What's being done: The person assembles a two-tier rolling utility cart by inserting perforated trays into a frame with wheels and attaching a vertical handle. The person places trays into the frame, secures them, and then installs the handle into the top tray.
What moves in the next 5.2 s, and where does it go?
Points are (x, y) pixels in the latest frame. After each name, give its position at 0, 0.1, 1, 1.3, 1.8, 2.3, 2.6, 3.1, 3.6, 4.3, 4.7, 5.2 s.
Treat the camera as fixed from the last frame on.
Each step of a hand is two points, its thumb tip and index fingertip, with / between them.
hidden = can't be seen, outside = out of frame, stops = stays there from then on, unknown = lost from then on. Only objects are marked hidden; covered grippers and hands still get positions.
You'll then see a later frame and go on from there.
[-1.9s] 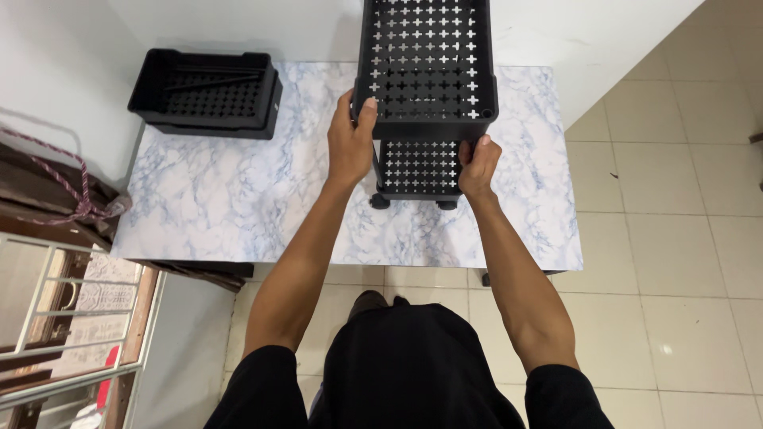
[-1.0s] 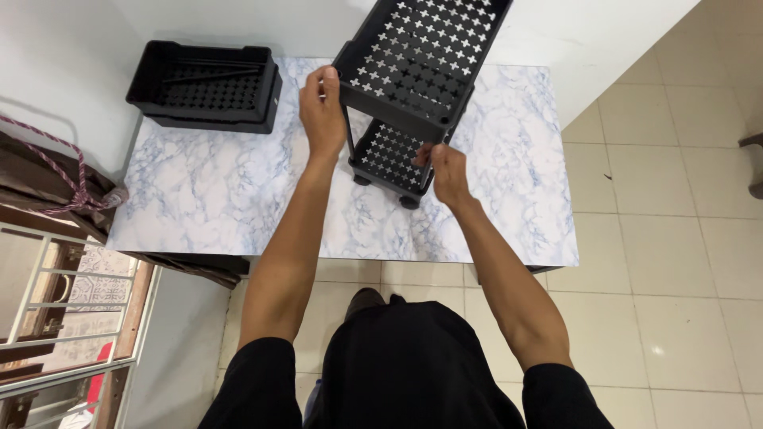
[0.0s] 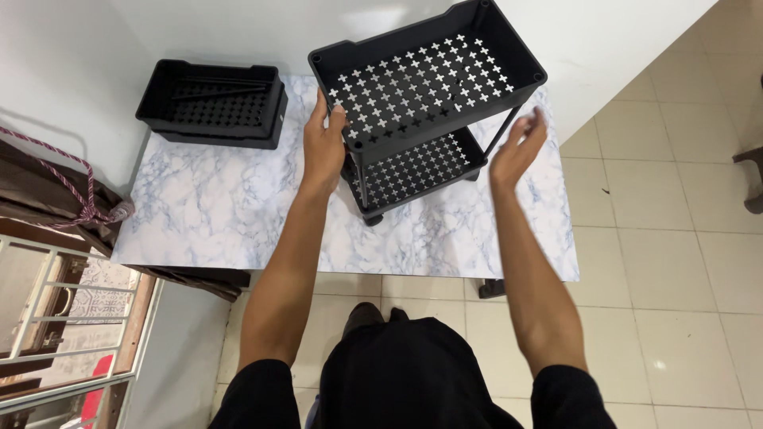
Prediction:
black two-tier rolling cart: (423, 119) (423, 117) (432, 110) (434, 108) (432, 109) (437, 97) (441, 88) (434, 102) (424, 111) (416, 120) (424, 119) (433, 117)
left hand: (340, 109)/(329, 81) (337, 103)/(330, 76) (336, 56)/(345, 64) (340, 54)/(335, 45) (327, 45)/(333, 68) (333, 60)/(332, 34) (343, 61)/(341, 29) (335, 51)/(347, 56) (318, 68)/(339, 78) (312, 67)/(324, 87) (385, 100)/(330, 86) (380, 78)/(364, 62)
right hand: (524, 118)/(537, 107) (538, 108)/(530, 99) (532, 151)/(505, 163) (531, 150)/(502, 158) (525, 151)/(495, 162) (547, 118)/(515, 137) (546, 106)/(515, 119) (545, 120)/(514, 135) (545, 118)/(517, 124) (540, 85)/(528, 81) (542, 97)/(523, 91) (525, 132)/(530, 124)

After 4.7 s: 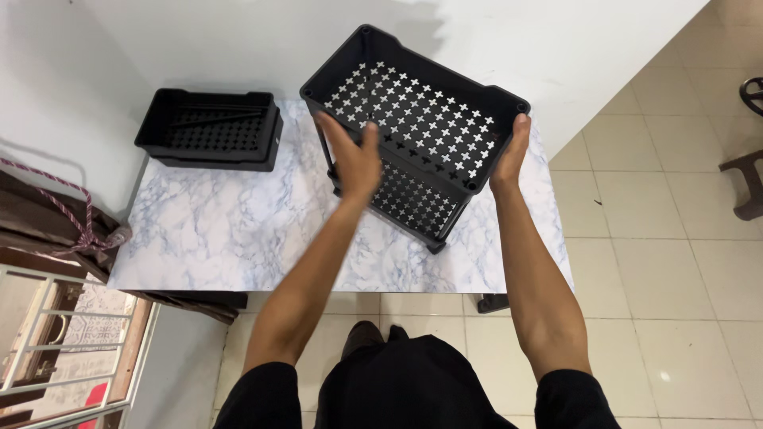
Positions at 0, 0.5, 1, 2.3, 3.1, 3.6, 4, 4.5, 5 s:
black two-tier rolling cart: (411, 141) (418, 138) (434, 132) (413, 140) (407, 151) (399, 159) (409, 160) (401, 167) (401, 167)
left hand: (372, 124)/(320, 113) (368, 104)/(352, 90) (393, 80)/(394, 88) (424, 144)/(344, 141) (304, 131)/(309, 121) (280, 182)/(286, 153) (290, 187)/(290, 154) (197, 186)/(200, 174) (158, 148)/(161, 143)
right hand: (522, 116)/(505, 111) (508, 149)/(513, 141) (487, 171)/(494, 160) (532, 103)/(497, 98) (496, 143)/(497, 114) (502, 158)/(514, 156) (438, 192)/(474, 201) (248, 225)/(252, 225) (212, 168)/(217, 167)

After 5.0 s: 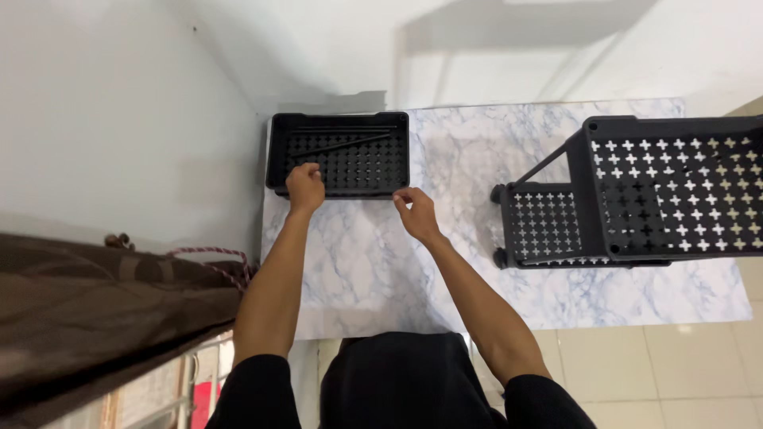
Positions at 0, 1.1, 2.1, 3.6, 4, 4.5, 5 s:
black two-tier rolling cart: (638, 203) (638, 203) (638, 203) (664, 185) (656, 184) (660, 184) (666, 190)
black rod: (341, 145) (375, 127) (504, 231) (680, 135) (693, 142) (722, 145) (727, 142)
left hand: (317, 171)/(317, 165) (328, 147)/(333, 140) (448, 236)/(459, 229) (738, 186)/(748, 173) (749, 197)/(751, 182) outside (736, 209)/(749, 183)
right hand: (396, 197)/(397, 194) (405, 217)/(407, 216) (532, 238)/(557, 224) (590, 229)/(626, 217) (595, 226)/(629, 216) (627, 224)/(645, 207) (627, 219)/(637, 210)

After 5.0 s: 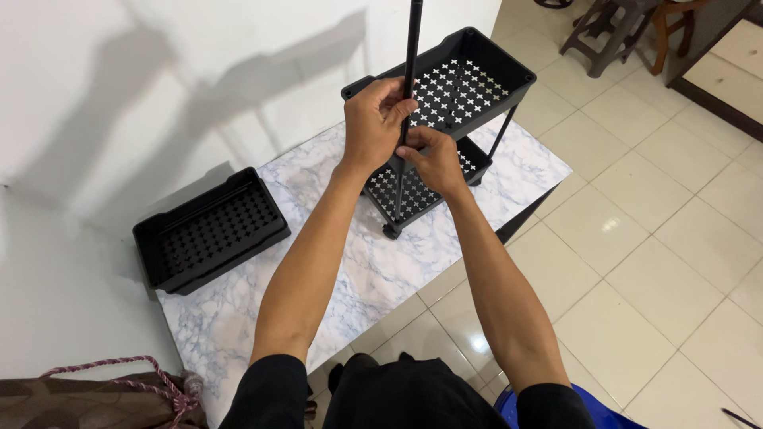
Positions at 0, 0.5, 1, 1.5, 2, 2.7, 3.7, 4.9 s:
black two-tier rolling cart: (439, 122) (436, 118) (433, 116) (433, 113) (433, 115) (434, 114) (439, 91) (438, 86)
black rod: (410, 69) (410, 71) (407, 72) (406, 72) (408, 74) (410, 69) (432, 39) (429, 33)
left hand: (417, 99)/(411, 81) (410, 114)/(405, 103) (411, 119)/(408, 112) (408, 129)/(408, 120) (413, 128)/(414, 120) (415, 121)/(419, 111) (432, 85)/(437, 85) (427, 78)/(429, 74)
right hand: (399, 150)/(401, 141) (399, 149)/(405, 144) (400, 148)/(401, 142) (400, 147)/(404, 140) (398, 151)/(404, 144) (398, 147)/(401, 136) (415, 117)/(420, 108) (418, 107)/(419, 102)

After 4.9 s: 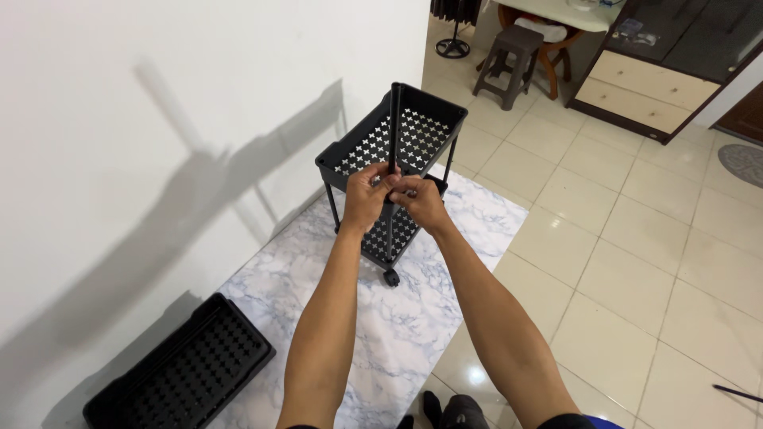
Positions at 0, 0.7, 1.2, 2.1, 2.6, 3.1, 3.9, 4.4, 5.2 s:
left hand: (401, 178)/(401, 172) (406, 178)/(404, 169) (395, 191)/(384, 183) (396, 202)/(387, 187) (393, 197)/(389, 187) (389, 198)/(390, 192) (400, 197)/(398, 190) (395, 196)/(394, 190) (393, 198)/(394, 191)
right hand: (391, 197)/(390, 193) (393, 200)/(391, 191) (408, 173)/(404, 165) (387, 177)/(380, 166) (384, 173)/(383, 168) (388, 180)/(387, 172) stops

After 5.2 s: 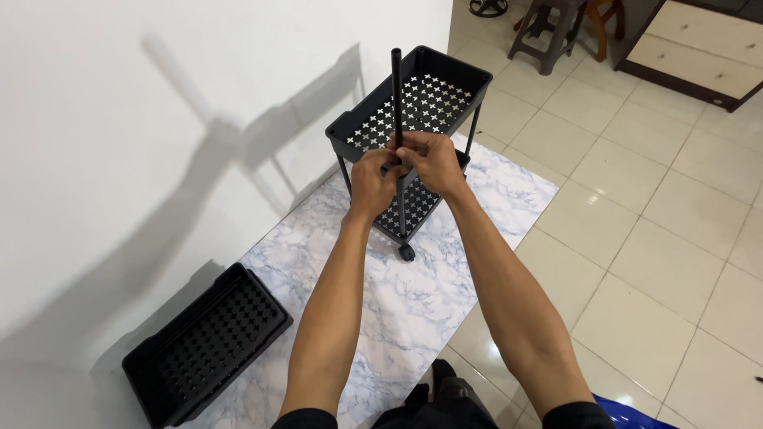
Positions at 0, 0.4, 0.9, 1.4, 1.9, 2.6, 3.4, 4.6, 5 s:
left hand: (401, 167)/(401, 160) (399, 167)/(401, 157) (413, 119)/(403, 106) (409, 121)/(403, 115) (412, 121)/(404, 118) (415, 122)/(409, 116) (417, 124)/(408, 118) (415, 119)/(406, 112) (409, 120)/(407, 111)
right hand: (399, 149)/(394, 139) (400, 149)/(399, 139) (403, 165)/(398, 157) (397, 172)/(398, 160) (397, 169)/(394, 163) (397, 170)/(392, 162) (400, 169)/(395, 163) (397, 170)/(390, 161) (395, 173)/(395, 164)

